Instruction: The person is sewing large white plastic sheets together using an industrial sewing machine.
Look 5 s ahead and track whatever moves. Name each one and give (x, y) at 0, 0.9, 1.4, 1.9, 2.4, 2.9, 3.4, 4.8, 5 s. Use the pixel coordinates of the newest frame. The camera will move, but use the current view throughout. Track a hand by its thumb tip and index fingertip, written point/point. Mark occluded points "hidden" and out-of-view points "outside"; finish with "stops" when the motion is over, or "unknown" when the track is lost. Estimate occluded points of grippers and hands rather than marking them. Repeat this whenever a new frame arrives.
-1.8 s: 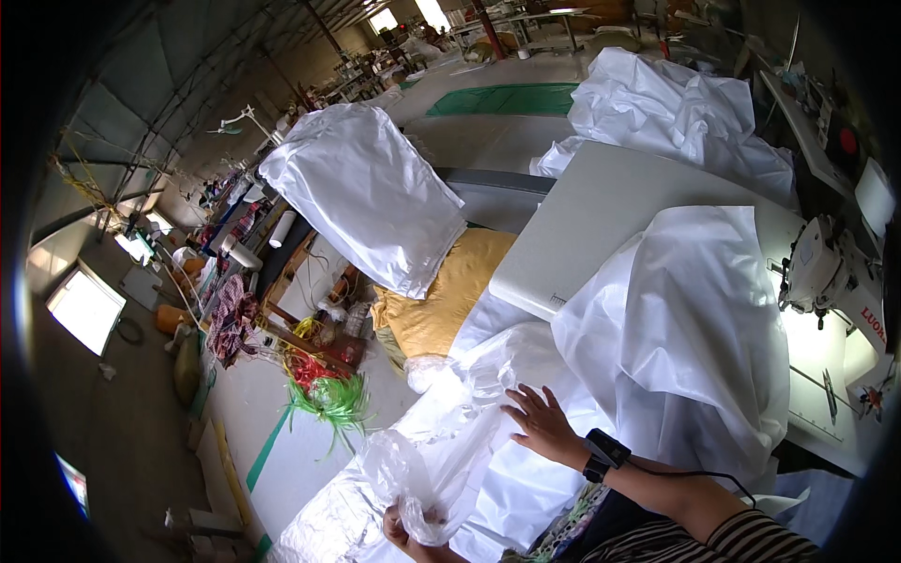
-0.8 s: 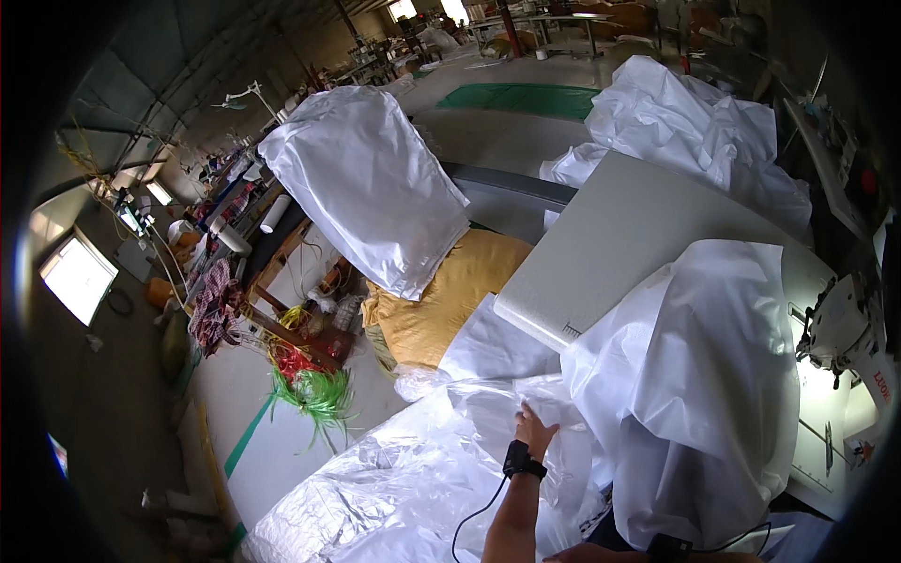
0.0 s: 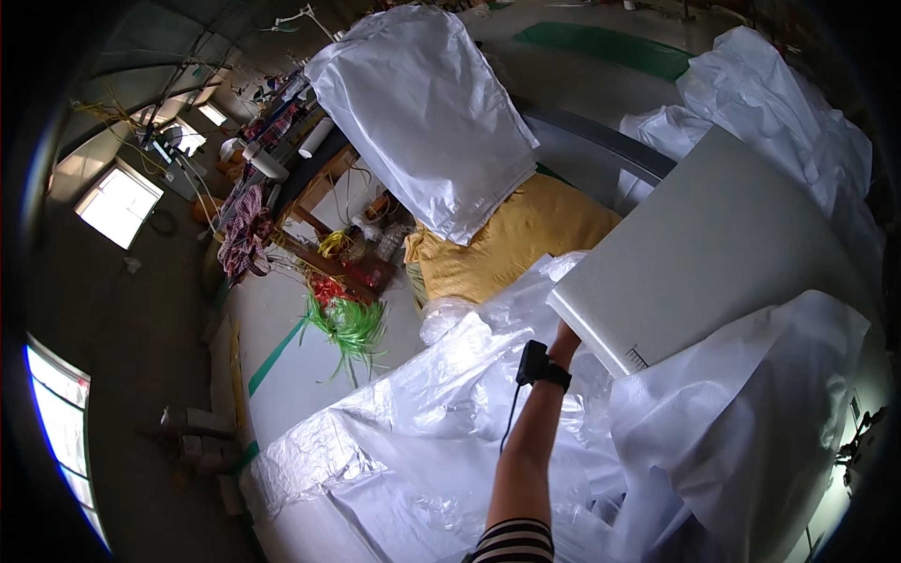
clear plastic sheet: (514, 394) (489, 537) (427, 553) (370, 517) outside (568, 552) outside (722, 419) (754, 448)
left hand: (590, 309)/(585, 294) (401, 510)/(378, 518) (355, 460)/(370, 454) (272, 521)/(233, 472) (243, 509)/(252, 504) (152, 367)/(180, 329) (456, 535)/(459, 526) (826, 308)/(846, 280) (823, 306)/(849, 280)

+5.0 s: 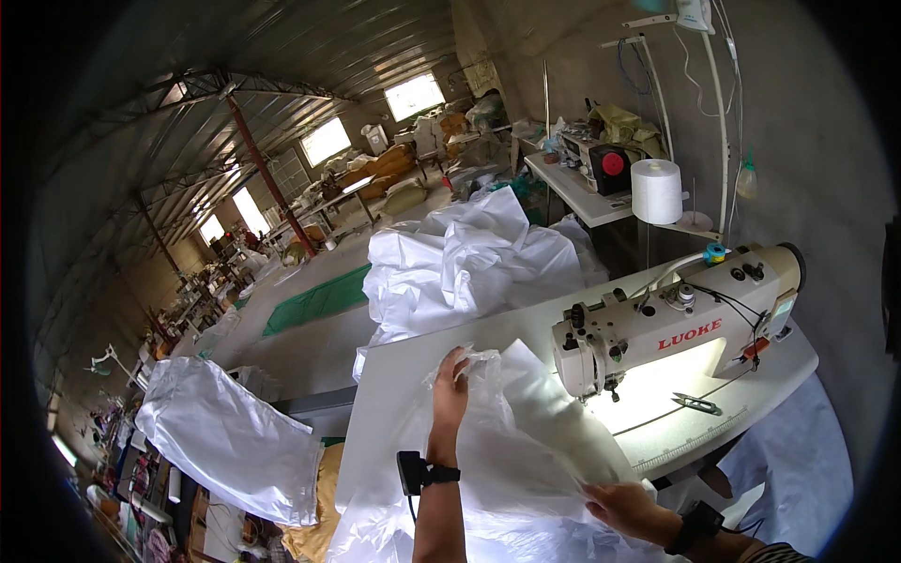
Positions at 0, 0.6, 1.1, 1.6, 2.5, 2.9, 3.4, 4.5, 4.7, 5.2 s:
clear plastic sheet: (486, 479) (518, 512) (516, 540) (547, 528) (552, 517) (548, 515) (541, 514) (558, 512) (560, 511) (564, 508)
white woven plastic sheet: (532, 457) (553, 498) (551, 513) (566, 511) (539, 531) (534, 535) (534, 535) (535, 541) (539, 540) (543, 536)
left hand: (464, 381)/(463, 351) (509, 456)/(505, 427) (507, 504)/(507, 483) (415, 429)/(421, 432) (511, 446)/(510, 446) (499, 451)/(497, 452) (475, 468)/(477, 456) (555, 433)/(541, 428) (559, 426)/(547, 421) (565, 418)/(559, 420)
right hand: (582, 523)/(586, 494) (585, 502)/(579, 472) (608, 521)/(601, 500) outside (625, 534)/(628, 519) (625, 521)/(628, 500) (607, 535)/(609, 530) (610, 509)/(609, 499) (612, 510)/(611, 496) (611, 517)/(613, 499)

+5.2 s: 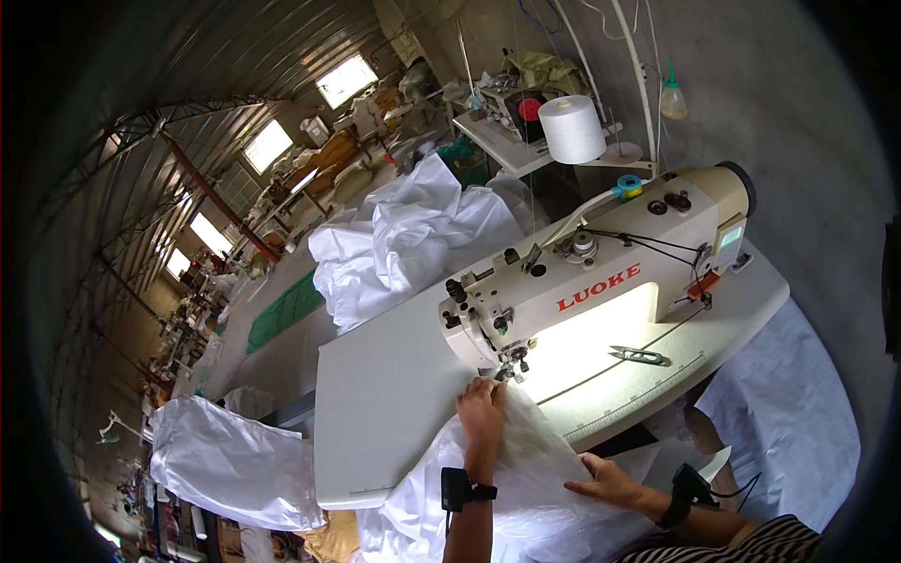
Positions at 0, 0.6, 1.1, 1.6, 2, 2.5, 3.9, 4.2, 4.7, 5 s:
clear plastic sheet: (517, 479) (513, 474) (514, 478) (523, 475) (523, 476) (520, 477) (498, 479) (492, 467) (494, 460) (499, 465)
white woven plastic sheet: (497, 510) (494, 504) (492, 505) (499, 502) (499, 502) (496, 503) (456, 480) (468, 475) (473, 473) (478, 477)
left hand: (504, 386)/(498, 388) (480, 384)/(479, 376) (515, 397)/(518, 387) (526, 392)/(534, 379) (523, 398)/(531, 390) (534, 392)/(538, 383) (525, 427)/(510, 403) (497, 420)/(482, 396) (474, 380)/(460, 360) (466, 376)/(457, 355)
right hand: (565, 485)/(570, 464) (571, 471)/(571, 458) (580, 475)/(579, 456) (590, 479)/(592, 453) (591, 478)/(594, 453) (592, 481)/(585, 451) (559, 472)/(547, 444) (541, 436)/(535, 408) (552, 449)/(557, 415) (574, 509)/(582, 496)

